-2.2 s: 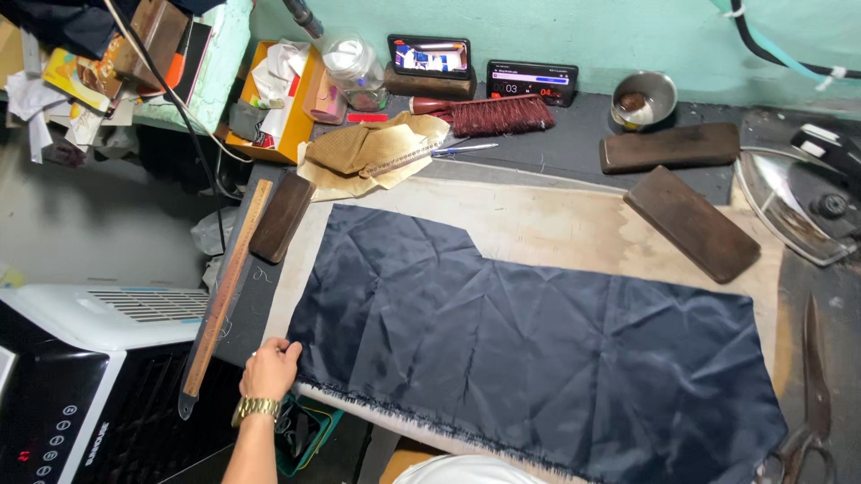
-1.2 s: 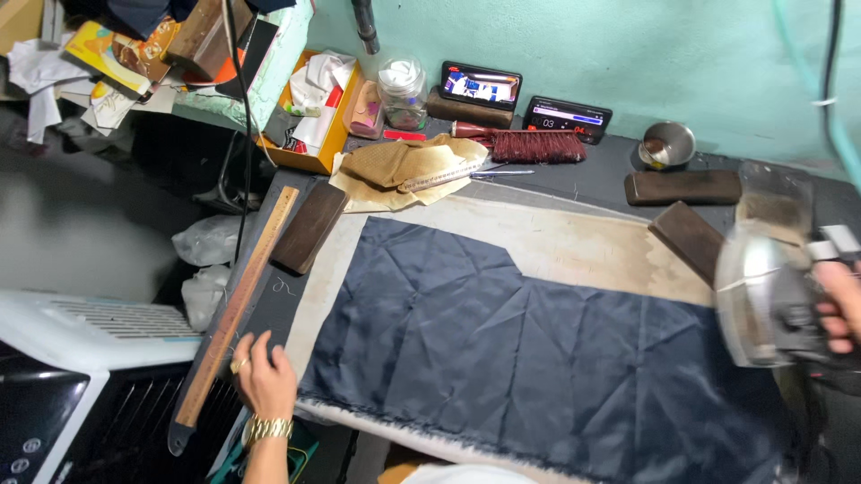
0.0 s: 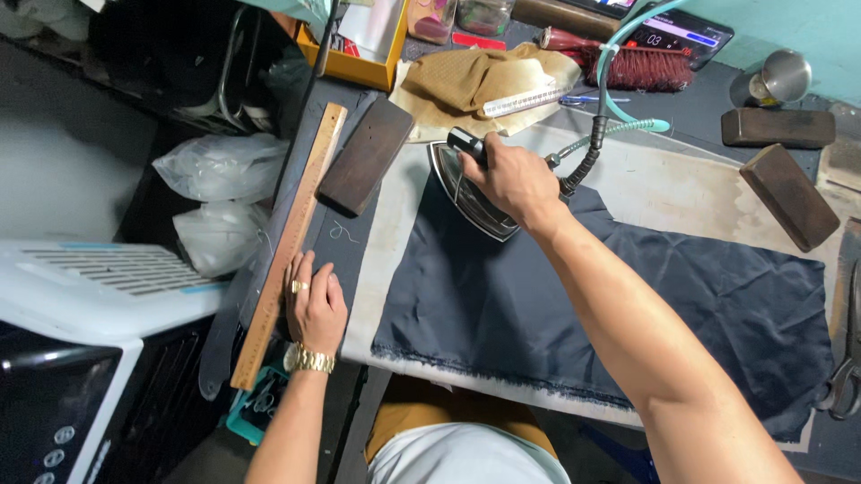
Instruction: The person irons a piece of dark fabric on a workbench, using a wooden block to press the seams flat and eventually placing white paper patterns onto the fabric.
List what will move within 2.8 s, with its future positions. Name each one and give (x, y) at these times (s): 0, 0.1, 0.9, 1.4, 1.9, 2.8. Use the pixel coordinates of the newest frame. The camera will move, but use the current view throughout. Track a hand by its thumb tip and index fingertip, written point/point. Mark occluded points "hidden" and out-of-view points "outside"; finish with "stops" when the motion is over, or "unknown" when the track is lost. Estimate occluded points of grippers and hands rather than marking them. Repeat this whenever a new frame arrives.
steam iron: (482, 188) (478, 203) (471, 186) (467, 248) (479, 252) (486, 189)
dark wooden pressing block: (365, 155) (365, 155) (372, 154) (331, 281) (334, 286) (338, 296)
tan pressing cloth: (478, 89) (478, 89) (478, 89) (478, 89) (476, 99) (494, 82)
left hand: (329, 273)/(330, 264) (330, 272)/(330, 264) (384, 192)/(367, 158) (354, 308)/(333, 290) (440, 123)/(426, 107) (240, 259)/(233, 245)
right hand: (460, 160)/(492, 161) (458, 183)/(489, 182) (448, 154)/(478, 158) (446, 236)/(474, 228) (461, 240)/(489, 240) (457, 164)/(498, 168)

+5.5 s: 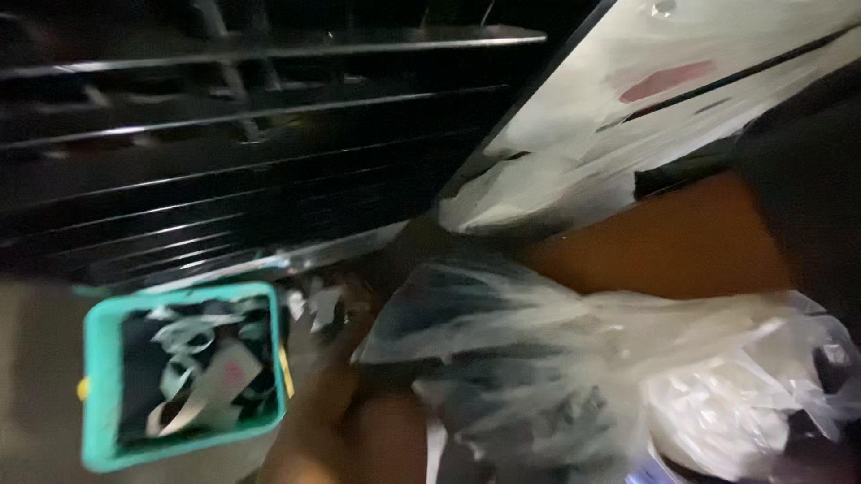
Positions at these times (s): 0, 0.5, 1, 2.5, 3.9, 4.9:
long wooden ruler: (791, 127) (791, 127) (791, 127) outside outside outside
curved grey tailor's ruler: hidden (393, 468) hidden outside outside outside
left hand: (388, 416)/(380, 366) outside unknown

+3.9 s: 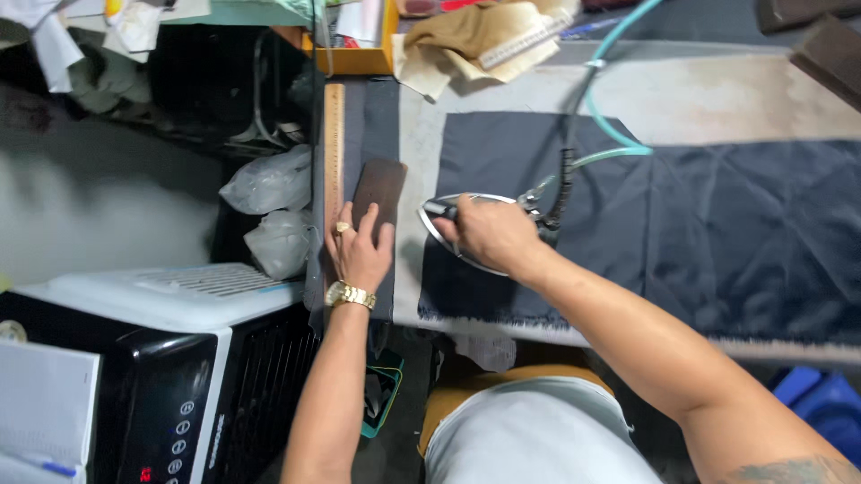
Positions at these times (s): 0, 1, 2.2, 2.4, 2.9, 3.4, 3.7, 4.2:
steam iron: (474, 231) (454, 312) (450, 305) (451, 267) (477, 127) (513, 252) (524, 294) (547, 164)
left hand: (387, 226)/(377, 205) (367, 231)/(371, 215) (360, 232)/(369, 218) (360, 232)/(369, 219) (362, 232)/(366, 216) (376, 234)/(368, 217) (383, 232)/(368, 213) (407, 238)/(389, 218)
right hand: (438, 224)/(470, 220) (415, 309)/(452, 307) (410, 299)/(446, 298) (414, 255)/(452, 249) (439, 92)/(473, 89) (492, 287)/(520, 266) (508, 323)/(531, 304) (518, 134)/(553, 133)

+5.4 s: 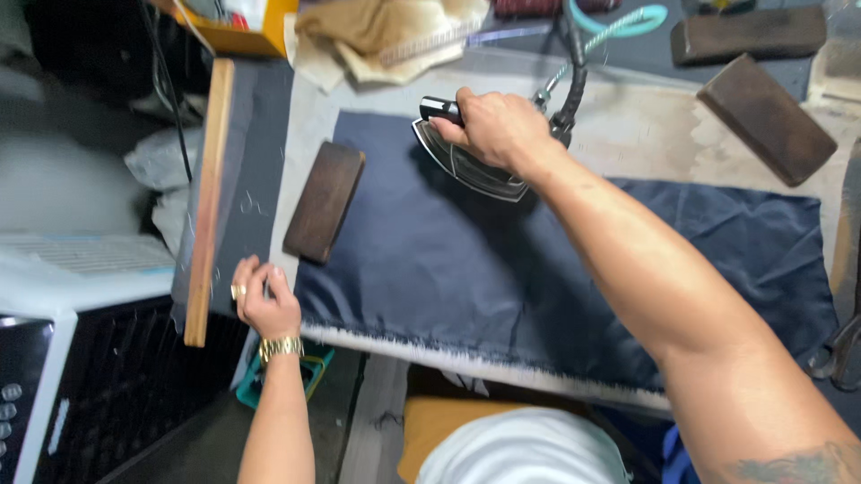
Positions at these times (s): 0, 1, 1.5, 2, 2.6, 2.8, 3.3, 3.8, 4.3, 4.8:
steam iron: (478, 155) (385, 312) (580, 338) (404, 319) (413, 305) (515, 270) (584, 271) (510, 142) (622, 211) (623, 228)
dark wooden pressing block: (324, 202) (330, 177) (329, 178) (330, 187) (331, 181) (330, 180) stops
left hand: (274, 268)/(271, 267) (328, 203)/(326, 181) (328, 201)/(327, 176) (321, 202)/(326, 175) (333, 210)/(327, 176) (345, 215)/(327, 177) stops
right hand: (435, 126)/(471, 119) (341, 322)/(377, 314) (568, 310)/(610, 321) (372, 334)/(411, 318) (378, 285)/(420, 293) (502, 230)/(539, 252) (553, 269)/(590, 265) (471, 111)/(505, 117) (600, 182)/(637, 193) (593, 224)/(624, 212)

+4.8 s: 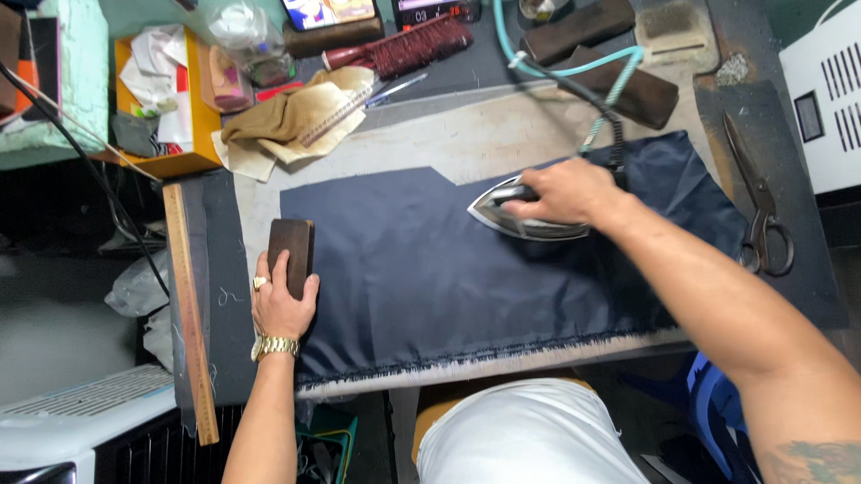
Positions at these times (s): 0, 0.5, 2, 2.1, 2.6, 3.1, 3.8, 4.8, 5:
steam iron: (531, 208) (472, 314) (633, 259) (649, 287) (623, 293) (504, 324) (649, 182) (491, 313) (388, 338)
dark wooden pressing block: (289, 259) (289, 257) (435, 275) (434, 275) (428, 277) (369, 287) (375, 289) (297, 361) (263, 411)
left hand: (316, 279)/(288, 253) (315, 276)/(289, 251) (446, 295)/(425, 272) (445, 294)/(424, 273) (441, 294)/(421, 275) (387, 304)/(366, 286) (387, 307)/(367, 290) (324, 366)/(293, 359) (294, 413)/(260, 412)
right hand: (505, 214)/(530, 196) (442, 343)/(469, 326) (610, 297)/(603, 270) (638, 335)/(631, 303) (596, 310)/(621, 296) (468, 341)/(496, 328) (622, 165)/(648, 162) (467, 320)/(482, 301) (358, 361)/(375, 339)

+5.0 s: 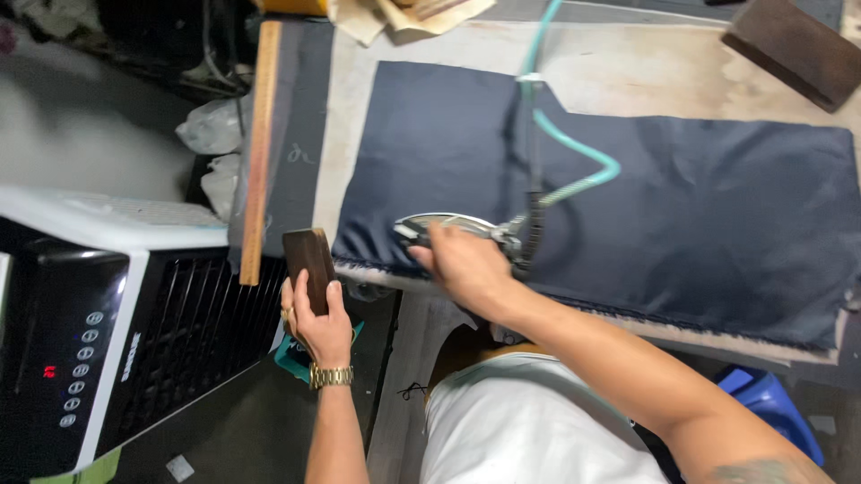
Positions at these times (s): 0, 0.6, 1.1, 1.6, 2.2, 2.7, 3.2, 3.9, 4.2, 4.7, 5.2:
steam iron: (451, 242) (425, 251) (366, 245) (531, 239) (763, 151) (705, 251) (694, 315) (758, 258) outside (724, 206) (581, 149)
dark navy fabric piece: (592, 215) (592, 215) (592, 215) (592, 215) (592, 215) (550, 233) (496, 214) (457, 198) (468, 201) (490, 200) (483, 202)
dark wooden pressing block: (309, 270) (300, 269) (292, 290) (363, 234) (618, 49) (597, 37) stops
left hand: (334, 284)/(305, 271) (324, 279)/(295, 268) (317, 296)/(287, 287) (384, 251)/(364, 229) (594, 88)/(616, 50) (362, 177)/(344, 169) (322, 183)/(309, 183) (490, 253)/(493, 238) (663, 310)/(675, 299) (596, 259)/(606, 249) (640, 294)/(645, 288)
right hand: (416, 253)/(435, 239) (389, 263)/(419, 254) (324, 256)/(347, 247) (490, 224)/(521, 227) (745, 108)/(771, 126) (670, 288)/(699, 271) (665, 307)/(694, 312) (749, 217)/(779, 244) outside (698, 204)/(713, 197) (539, 142)/(573, 131)

